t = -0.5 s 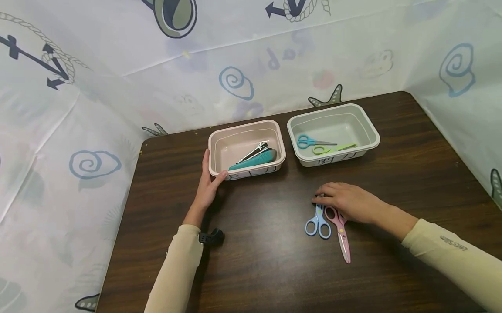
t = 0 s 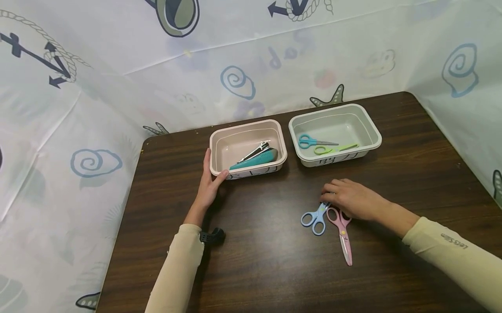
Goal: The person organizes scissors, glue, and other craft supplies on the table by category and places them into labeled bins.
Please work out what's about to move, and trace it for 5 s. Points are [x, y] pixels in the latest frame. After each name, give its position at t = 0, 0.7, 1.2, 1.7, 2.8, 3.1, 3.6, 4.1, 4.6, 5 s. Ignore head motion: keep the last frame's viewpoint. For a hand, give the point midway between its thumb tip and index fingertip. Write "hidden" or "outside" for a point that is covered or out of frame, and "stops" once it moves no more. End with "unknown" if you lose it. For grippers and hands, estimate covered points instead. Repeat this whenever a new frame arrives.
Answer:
light blue scissors: [319, 214] [317, 206] [319, 164] [328, 139] stops
right hand: [320, 202] [325, 197] [328, 159] [338, 134] [338, 134] [342, 130] [339, 151] [330, 197] [326, 219] [325, 226]

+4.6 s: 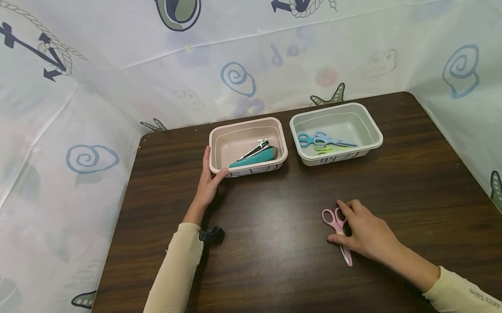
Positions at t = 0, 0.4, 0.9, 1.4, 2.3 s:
pink scissors: [340, 233] [336, 232] [336, 233] [333, 219] [333, 151]
right hand: [326, 219] [325, 226] [329, 232] [326, 217] [324, 148]

